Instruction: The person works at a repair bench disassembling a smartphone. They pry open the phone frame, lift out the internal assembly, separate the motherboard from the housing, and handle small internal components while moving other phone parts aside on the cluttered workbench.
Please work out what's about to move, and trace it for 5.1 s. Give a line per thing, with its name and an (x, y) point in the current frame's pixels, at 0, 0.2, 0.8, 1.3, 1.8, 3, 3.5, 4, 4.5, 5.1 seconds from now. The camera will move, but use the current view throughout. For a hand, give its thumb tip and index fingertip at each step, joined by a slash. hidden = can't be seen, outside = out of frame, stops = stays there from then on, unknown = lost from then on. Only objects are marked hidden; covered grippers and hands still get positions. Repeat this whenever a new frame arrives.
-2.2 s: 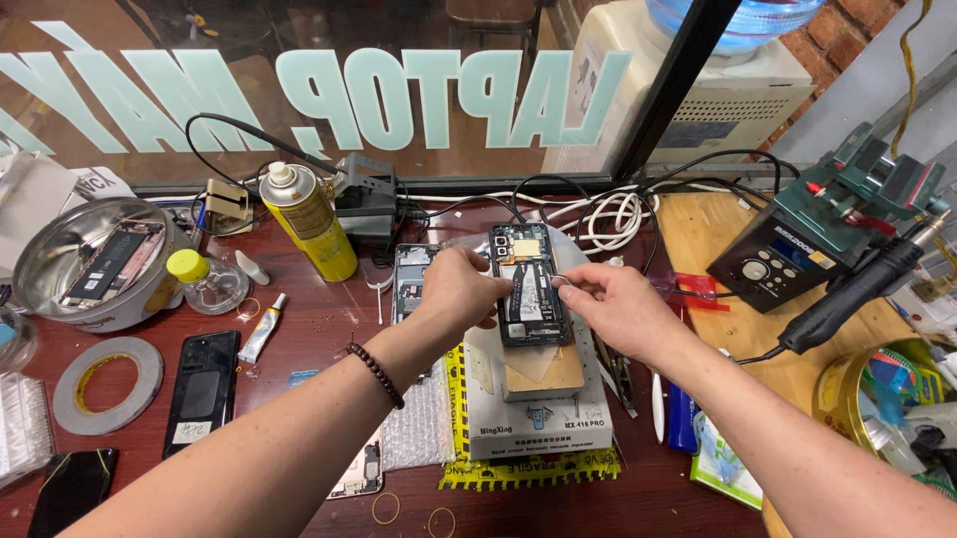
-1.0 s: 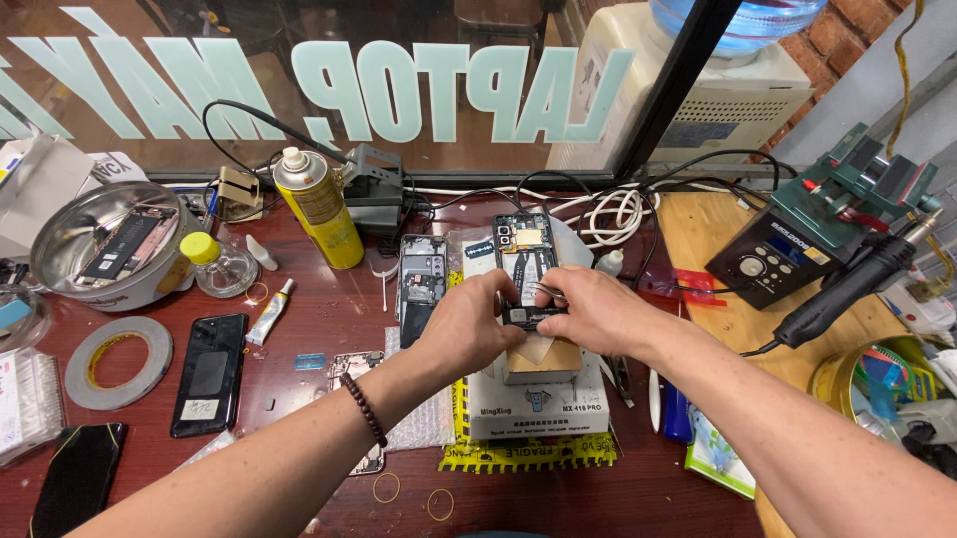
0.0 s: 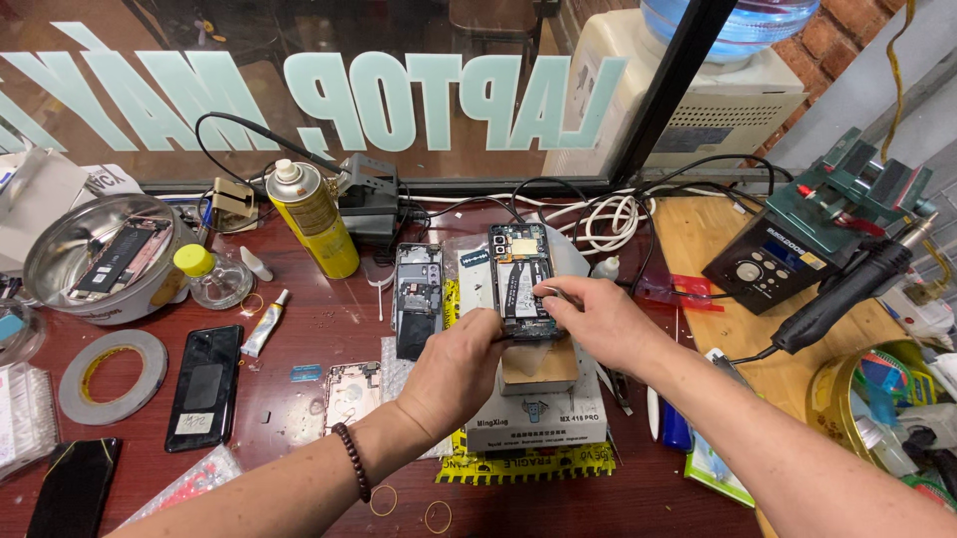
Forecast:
small black phone speaker module: (520, 335) (482, 305) (363, 319) (431, 333) hidden hidden hidden hidden hidden hidden
metal tweezers: (555, 294) (553, 298) (553, 302) (555, 305) (555, 301) (533, 260) (524, 246) (519, 306) (516, 322) (553, 312)
left hand: (500, 340)/(493, 337) (474, 324)/(462, 328) (356, 338)/(358, 333) (415, 336)/(411, 330) (500, 305)/(492, 300) (512, 323)/(485, 277) (513, 327)/(488, 271) (506, 337)/(494, 275) stops
right hand: (545, 304)/(535, 293) (545, 307)/(538, 293) (541, 313)/(541, 300) (543, 315)/(539, 298) (546, 313)/(539, 296) (532, 279)/(529, 257) (527, 256)/(518, 226) (517, 317)/(524, 306) (521, 322)/(530, 315) (525, 293)/(526, 290)

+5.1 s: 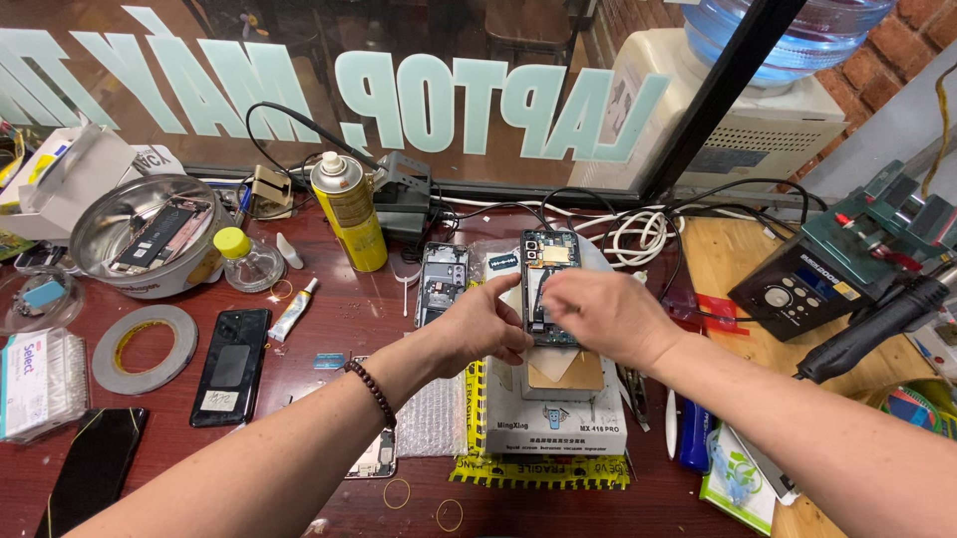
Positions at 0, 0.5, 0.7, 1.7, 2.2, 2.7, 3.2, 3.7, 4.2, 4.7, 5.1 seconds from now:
metal tweezers: (579, 325) (609, 319) (613, 320) (614, 318) (609, 305) (609, 303) (612, 282) (593, 267) (589, 281) (581, 281) (581, 269)
left hand: (527, 344)/(516, 276) (537, 332)/(539, 291) (537, 332)/(538, 288) (525, 297)/(523, 291) (532, 288)/(536, 299) (531, 310)/(513, 292) (524, 294)/(516, 280) (553, 298)/(511, 243) (554, 306)/(515, 246) (553, 304)/(513, 243) (540, 291)/(523, 263)
right hand: (553, 303)/(554, 300) (594, 328)/(591, 312) (595, 331)/(593, 319) (593, 329)/(591, 320) (589, 320)/(582, 311) (596, 303)/(590, 303) (603, 284)/(597, 306) (596, 283)/(588, 266) (598, 293)/(590, 277) (593, 293)/(583, 280) (585, 278)/(575, 265)

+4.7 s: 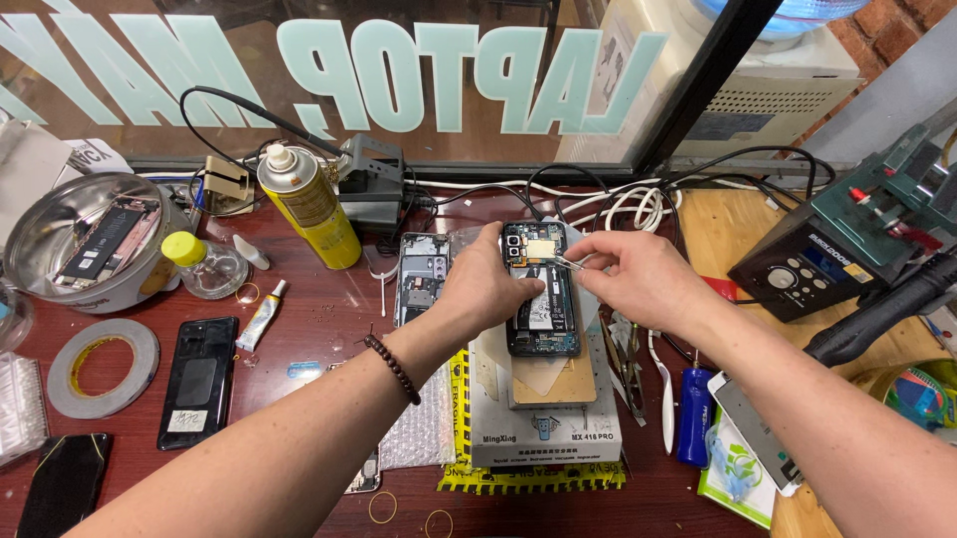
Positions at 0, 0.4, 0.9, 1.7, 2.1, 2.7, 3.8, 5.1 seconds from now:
metal tweezers: (568, 263) (568, 250) (563, 229) (547, 229) (542, 236) (540, 241) (534, 245) (597, 258)
left hand: (538, 289)/(494, 222) (524, 276)/(505, 244) (534, 280)/(503, 239) (534, 276)/(502, 234) (536, 278)/(503, 230) unknown
right hand: (582, 276)/(570, 262) (573, 260)/(562, 245) (573, 235)/(563, 223) (552, 234)/(540, 221) (553, 236)/(542, 224) (546, 249)/(543, 238) (537, 253)/(537, 240) (562, 274)/(564, 266)

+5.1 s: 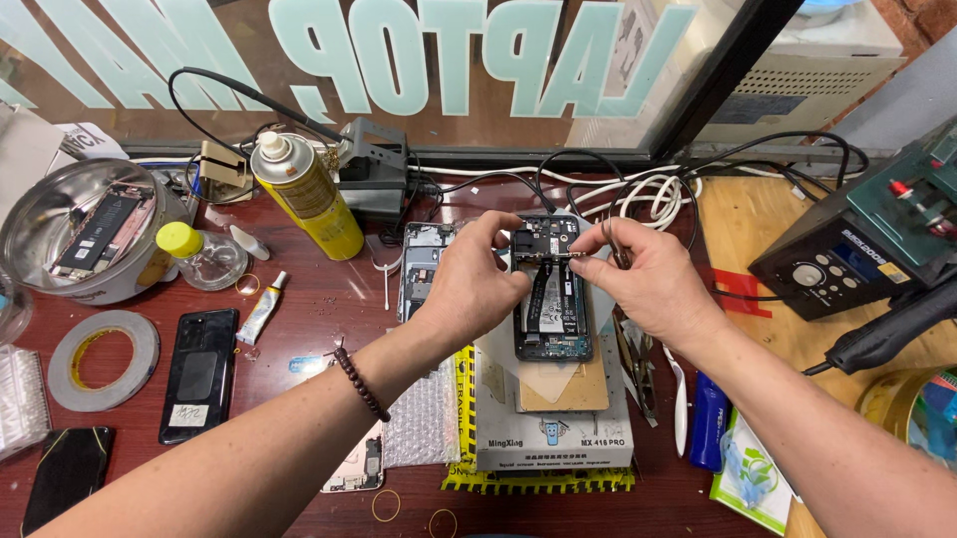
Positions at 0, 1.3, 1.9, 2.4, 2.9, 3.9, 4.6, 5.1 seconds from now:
metal tweezers: (615, 248) (608, 244) (607, 243) (617, 218) (604, 209) (606, 211) (602, 218) (605, 246)
phone motherboard with cameras: (541, 247) (540, 246) (539, 244) (548, 227) (545, 229) (553, 227) (543, 224) (536, 262)
left hand: (522, 276)/(516, 224) (520, 276)/(510, 224) (518, 275)/(512, 226) (517, 272)/(515, 246) (506, 267)/(502, 251) (528, 220)/(528, 227) (536, 251)/(533, 234) (542, 273)/(537, 260)
right hand: (576, 265)/(579, 256) (575, 266)/(576, 258) (575, 264)/(576, 256) (585, 232)/(589, 226) (574, 220)/(582, 223) (578, 223)/(584, 225) (571, 233)/(577, 226) (570, 272)/(571, 259)

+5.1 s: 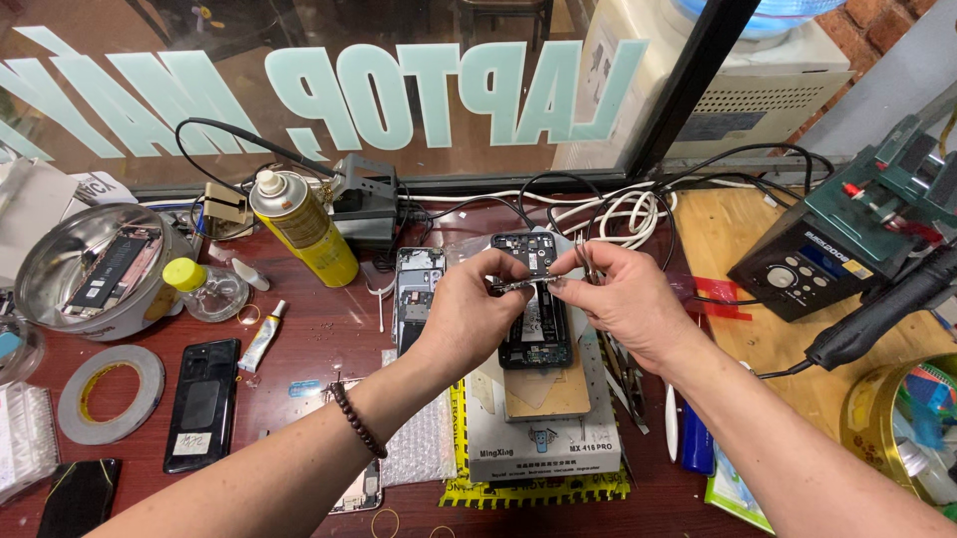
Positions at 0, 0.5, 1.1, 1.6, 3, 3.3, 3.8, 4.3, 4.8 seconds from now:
metal tweezers: (588, 262) (602, 258) (605, 262) (606, 268) (593, 300) (600, 314) (557, 319) (557, 362) (611, 348)
phone motherboard with cameras: (523, 281) (521, 276) (522, 272) (522, 252) (530, 250) stops
left hand: (529, 291)/(524, 279) (529, 282)/(525, 276) (529, 282)/(524, 274) (523, 256)/(508, 246) (466, 299)/(463, 312) (457, 304)/(446, 315) (535, 325)/(534, 338) (518, 363)/(498, 359) (488, 327)/(479, 317)
right hand: (556, 288)/(557, 276) (578, 277)/(569, 266) (581, 279)/(574, 272) (586, 274)/(578, 283) (588, 287)/(579, 286) (599, 302)/(589, 301) (570, 309)/(566, 311) (591, 351)/(594, 357) (634, 303)/(627, 315)

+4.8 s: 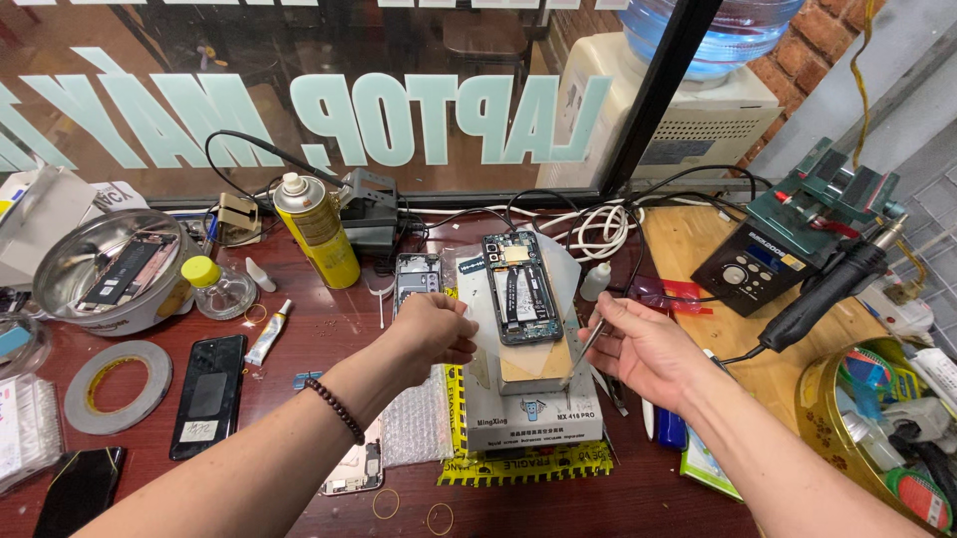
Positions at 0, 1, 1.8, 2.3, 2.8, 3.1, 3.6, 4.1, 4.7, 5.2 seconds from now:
metal tweezers: (589, 341) hidden (572, 315) (540, 354) (542, 331) (534, 302) (531, 301) (532, 301) (534, 297) (538, 291)
left hand: (475, 326)/(467, 318) (478, 327)/(475, 315) (562, 308)/(551, 322) (513, 356)/(504, 362) (506, 342)/(501, 349) (497, 313)/(494, 316) (502, 318)/(492, 318) (503, 320)/(490, 321) (499, 306)/(486, 315) (508, 314)/(497, 318)
right hand: (608, 298)/(602, 310) (511, 356)/(542, 262) (636, 210)/(591, 217) (561, 342)/(569, 348) (587, 314)/(580, 315) (576, 284)/(573, 283) (573, 286)/(566, 288) (571, 286)/(566, 287) (572, 284)/(568, 287) (572, 270)/(569, 271)

